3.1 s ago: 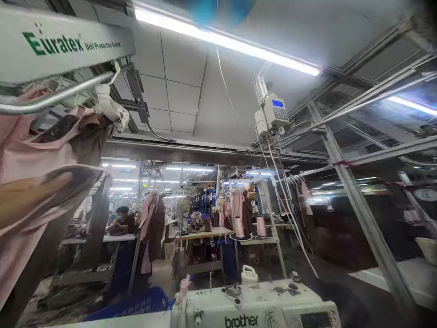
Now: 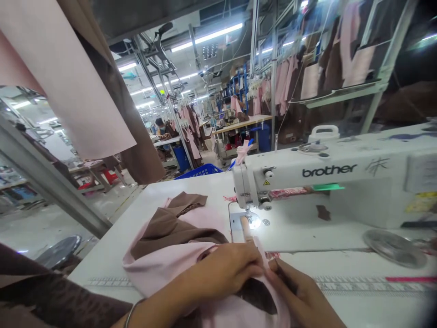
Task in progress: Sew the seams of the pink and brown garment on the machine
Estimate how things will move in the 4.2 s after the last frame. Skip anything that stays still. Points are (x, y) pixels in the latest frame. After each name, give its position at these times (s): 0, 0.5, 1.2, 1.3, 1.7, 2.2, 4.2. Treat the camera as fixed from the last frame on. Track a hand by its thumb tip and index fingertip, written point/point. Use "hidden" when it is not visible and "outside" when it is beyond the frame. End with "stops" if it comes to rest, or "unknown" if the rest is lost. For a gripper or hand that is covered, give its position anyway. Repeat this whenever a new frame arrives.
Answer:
pink and brown garment: (188, 255) (189, 254) (193, 249) (193, 248) (192, 241) (198, 227) (185, 231)
thread snips: (287, 279) (290, 279) (278, 268) (276, 267) (272, 263) (261, 240) hidden
left hand: (259, 266)/(261, 272) (264, 275)/(264, 276) (255, 245)/(252, 247) (255, 239)/(252, 241) (250, 233)/(247, 234) (245, 212)/(249, 212) (238, 216)/(237, 219)
right hand: (264, 267)/(266, 283) (269, 266)/(268, 278) (258, 245)/(265, 261) (257, 241)/(266, 253) (275, 251)/(261, 255) (270, 232)/(251, 230) (274, 244)/(253, 238)

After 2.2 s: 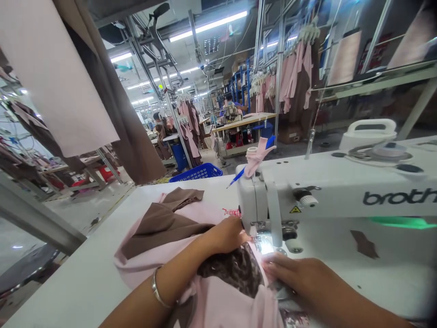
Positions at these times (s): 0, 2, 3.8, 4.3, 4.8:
pink and brown garment: (188, 260) (168, 269) outside outside outside
thread snips: (280, 291) hidden hidden hidden outside
left hand: (253, 239)/(259, 237) (244, 248)/(243, 253) outside unknown
right hand: (291, 277)/(264, 272) (300, 302)/(268, 290) unknown

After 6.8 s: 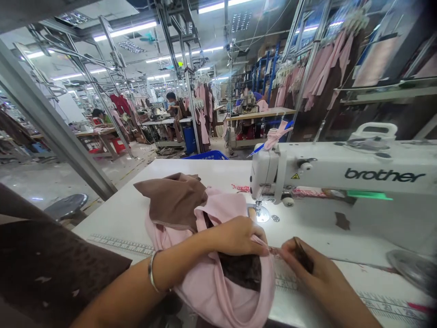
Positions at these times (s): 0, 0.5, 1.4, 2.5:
pink and brown garment: (205, 251) (209, 238) (205, 214) (199, 207)
left hand: (269, 256)/(265, 254) (265, 238)/(260, 234) (251, 203)/(255, 203) (246, 197)/(253, 196)
right hand: (274, 252)/(279, 263) (292, 249)/(265, 248) (284, 227)/(259, 219) (278, 232)/(255, 223)

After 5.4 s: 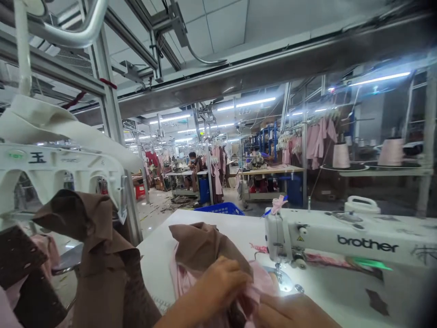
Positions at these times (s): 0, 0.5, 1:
pink and brown garment: (215, 269) (213, 268) (213, 283)
left hand: (244, 284)/(252, 286) (246, 307)/(254, 303) (277, 295)/(276, 300)

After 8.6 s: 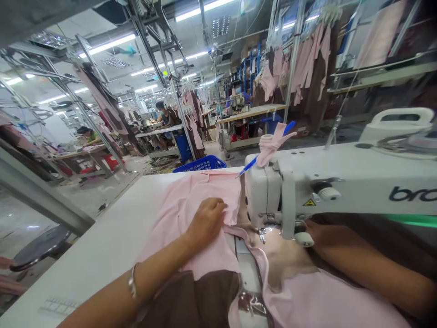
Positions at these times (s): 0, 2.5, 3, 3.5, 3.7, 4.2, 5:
pink and brown garment: (225, 260) (209, 248) (209, 248) (209, 248) (207, 247) (210, 245) (211, 241)
thread snips: hidden (270, 252) (272, 249) (280, 273) (284, 285) (278, 261) (292, 265)
left hand: (227, 214)/(231, 211) (263, 258)/(263, 252) (264, 257)/(266, 248) (269, 266)/(260, 243) (267, 265)/(260, 243) (262, 250)/(251, 229) (258, 244)/(259, 250)
right hand: (307, 227)/(293, 229) (285, 240)/(270, 242) (284, 237)/(270, 241) unknown

